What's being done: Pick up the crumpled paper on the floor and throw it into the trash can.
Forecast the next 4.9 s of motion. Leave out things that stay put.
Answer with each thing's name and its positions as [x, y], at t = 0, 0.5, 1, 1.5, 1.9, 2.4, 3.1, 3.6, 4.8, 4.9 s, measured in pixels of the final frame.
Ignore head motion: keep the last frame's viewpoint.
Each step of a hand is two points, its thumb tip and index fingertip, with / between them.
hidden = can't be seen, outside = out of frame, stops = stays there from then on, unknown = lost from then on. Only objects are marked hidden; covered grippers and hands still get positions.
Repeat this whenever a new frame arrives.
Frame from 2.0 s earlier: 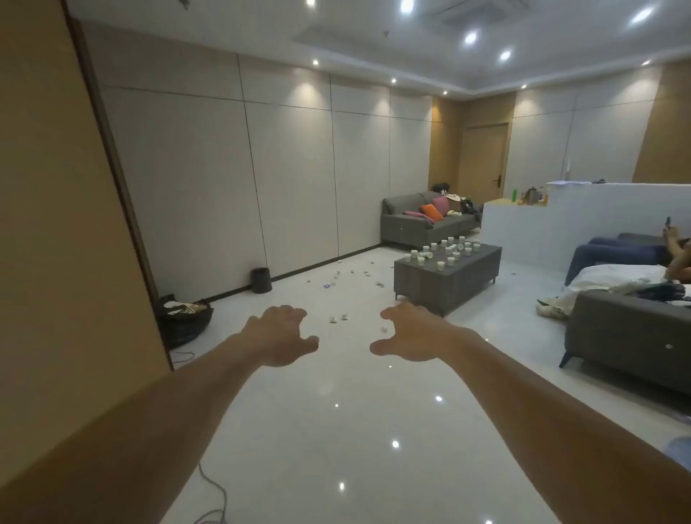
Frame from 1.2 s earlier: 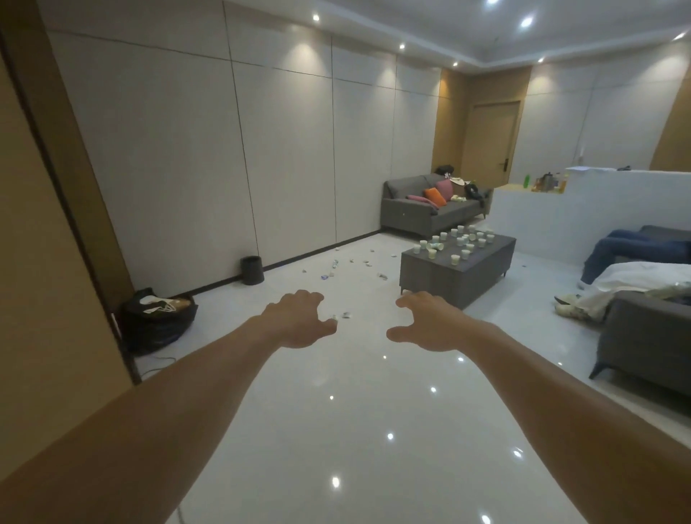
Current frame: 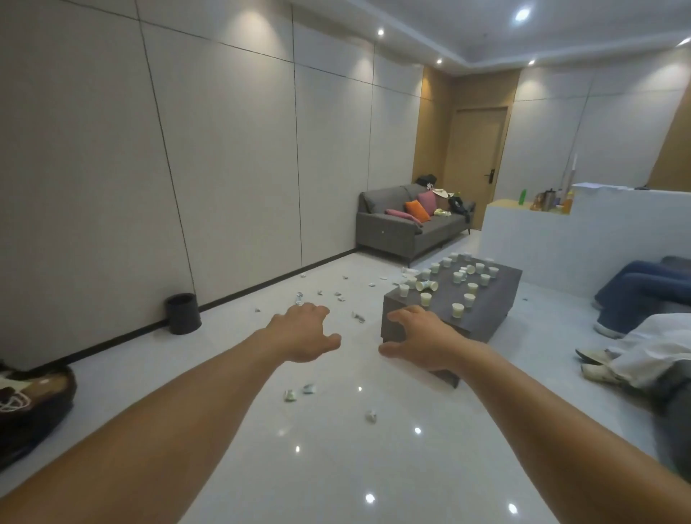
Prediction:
crumpled green paper cup: [370, 416] [370, 416] [370, 416] [370, 416] [370, 416] [370, 416] [359, 403] [306, 363] [272, 311] [267, 295]
crumpled light blue paper cup: [309, 389] [309, 389] [309, 389] [309, 389] [309, 389] [309, 389] [309, 389] [309, 389] [285, 314] [281, 298]
left hand: [339, 335]/[326, 307] [343, 273]/[335, 260] [352, 243]/[345, 236] [347, 251]/[341, 248] [346, 297]/[340, 297] [353, 377]/[347, 379] [351, 391]/[345, 395] [311, 360]/[303, 364] [277, 308]/[267, 310] [272, 294]/[262, 295]
right hand: [377, 348]/[386, 312] [365, 271]/[371, 255] [365, 243]/[368, 233] [355, 251]/[358, 247] [354, 302]/[354, 300] [366, 388]/[358, 387] [358, 403]/[357, 401] [316, 367]/[311, 360] [287, 316]/[280, 312] [284, 300]/[277, 295]

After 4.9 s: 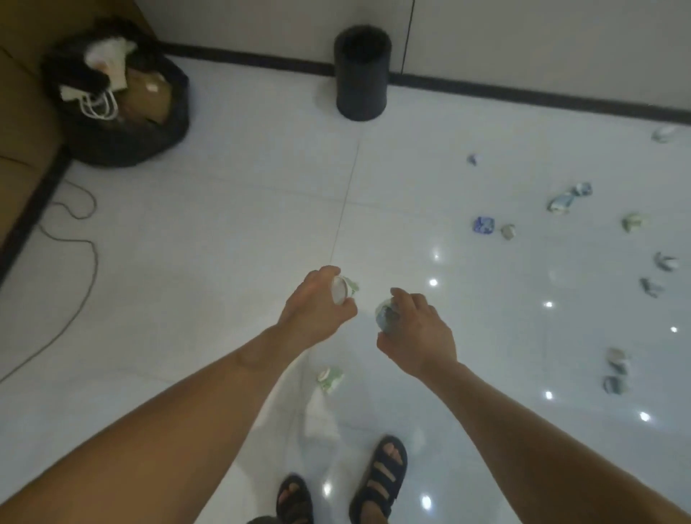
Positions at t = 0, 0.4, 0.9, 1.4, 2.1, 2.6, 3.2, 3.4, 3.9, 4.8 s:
crumpled green paper cup: [343, 288] [246, 132] outside outside outside [353, 11] hidden hidden hidden hidden
crumpled light blue paper cup: [387, 316] [338, 176] outside outside outside [370, 26] hidden hidden hidden hidden
left hand: [353, 301]/[338, 268] [257, 144]/[244, 106] outside outside outside [356, 14]/[354, 7] outside outside outside [258, 194]/[337, 227]
right hand: [380, 335]/[391, 291] [324, 200]/[346, 138] outside outside outside [360, 24]/[382, 24] outside outside outside [181, 246]/[208, 330]

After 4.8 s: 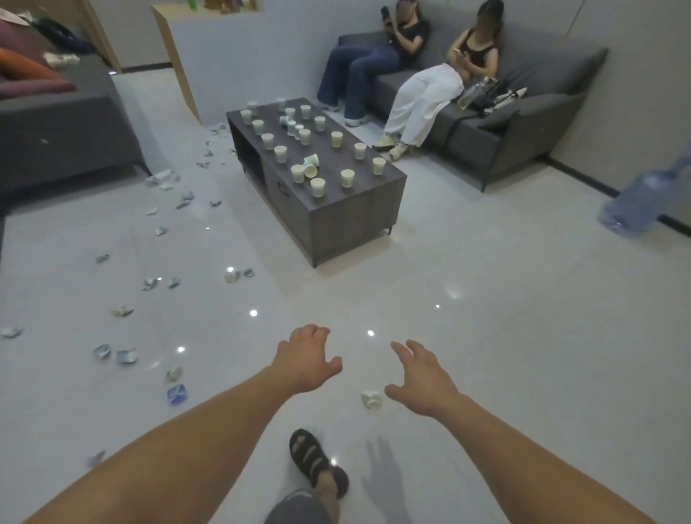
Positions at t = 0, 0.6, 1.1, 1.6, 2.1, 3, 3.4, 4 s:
crushed green and white paper cup: [371, 399] [371, 399] [371, 399] [359, 390] [267, 321] [118, 354] [106, 393] [139, 421]
left hand: [341, 356]/[325, 327] [357, 313]/[345, 304] [356, 372]/[345, 368] [351, 384]/[341, 383] [270, 320]/[268, 323] [114, 353]/[114, 361] [104, 392]/[101, 397] [141, 419]/[139, 424]
right hand: [386, 385]/[395, 340] [386, 339]/[388, 318] [374, 393]/[369, 376] [361, 398]/[358, 380] [275, 335]/[265, 310] [159, 335]/[143, 327] [156, 375]/[140, 374] [183, 400]/[179, 402]

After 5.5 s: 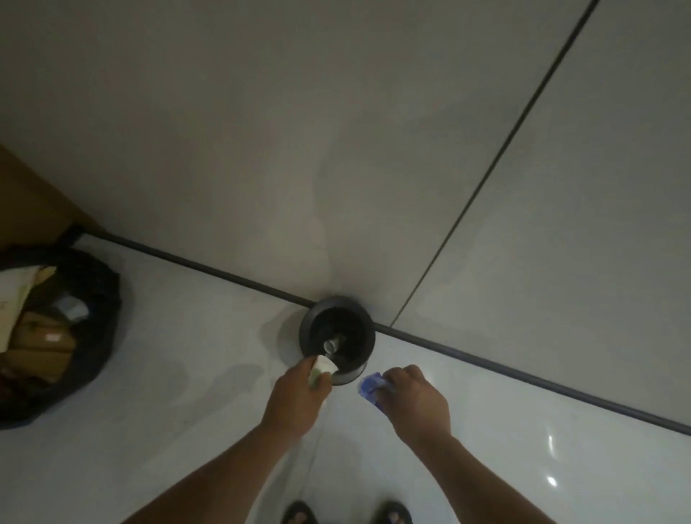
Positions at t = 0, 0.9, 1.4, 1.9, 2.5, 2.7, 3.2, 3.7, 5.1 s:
crushed green and white paper cup: [322, 368] [323, 318] hidden hidden hidden hidden hidden hidden hidden
dark blue wrapper: [373, 387] [346, 332] hidden hidden hidden hidden hidden hidden hidden
small flattened paper cup: outside outside outside outside outside outside outside outside [452, 422]
lavender paper wad: [478, 477] [478, 477] [478, 477] [478, 477] [478, 477] [478, 477] [478, 477] [478, 477] [489, 458]
left hand: [328, 370]/[324, 361] [317, 332]/[315, 329] [376, 330]/[376, 308] outside/[547, 489] outside outside outside outside [457, 426]/[456, 406]
right hand: [377, 384]/[382, 384] [341, 332]/[351, 326] [383, 366]/[413, 357] outside outside outside outside outside [490, 459]/[491, 449]

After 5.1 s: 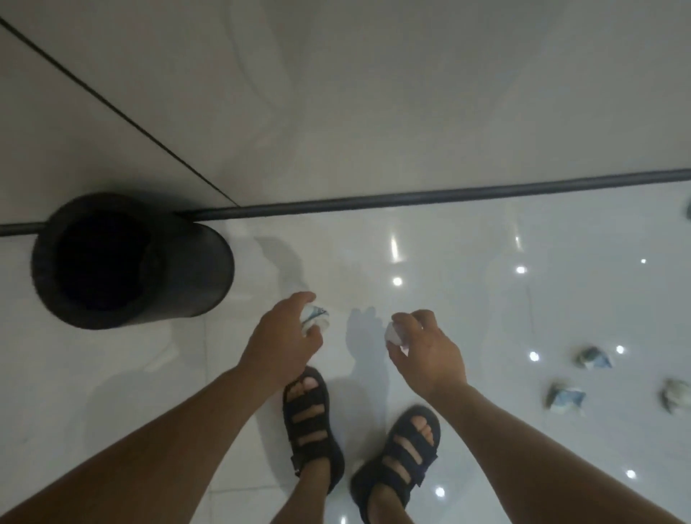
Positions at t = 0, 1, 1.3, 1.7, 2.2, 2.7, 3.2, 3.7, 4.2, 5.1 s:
small flattened paper cup: [314, 318] outside hidden hidden hidden hidden hidden hidden hidden hidden
lavender paper wad: [395, 334] [43, 247] hidden hidden hidden hidden hidden hidden hidden hidden
crumpled blue and white paper cup: [566, 399] [566, 399] [566, 399] [566, 399] [566, 399] [566, 399] [566, 399] [566, 399] [596, 387] [672, 313]
small crumpled blue and white cup: [594, 358] [594, 358] [594, 358] [594, 358] [594, 358] [594, 358] [594, 358] [594, 358] [594, 358] [679, 369]
left hand: [316, 324]/[314, 292] outside outside [5, 215]/[25, 107] unknown
right hand: [390, 340]/[393, 322] outside/[24, 214] [21, 278]/[66, 220] [138, 275]/[218, 193] unknown

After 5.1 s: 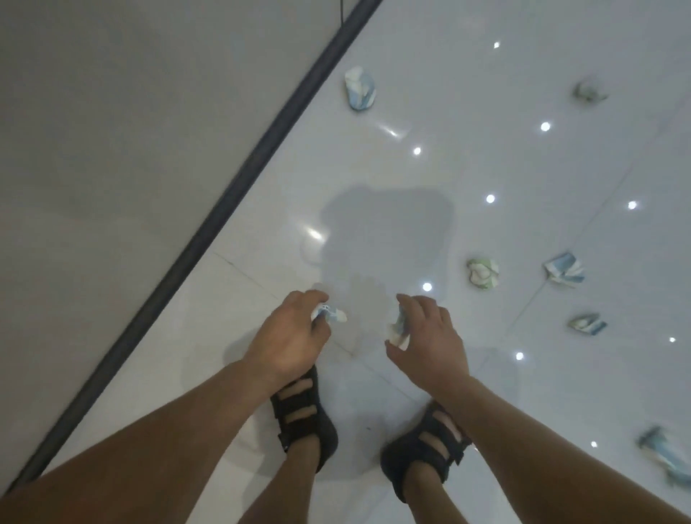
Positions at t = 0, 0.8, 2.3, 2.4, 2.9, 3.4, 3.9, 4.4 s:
crumpled blue and white paper cup: [328, 313] hidden hidden hidden outside hidden hidden hidden
small crumpled blue and white cup: [401, 327] hidden hidden hidden outside hidden hidden hidden

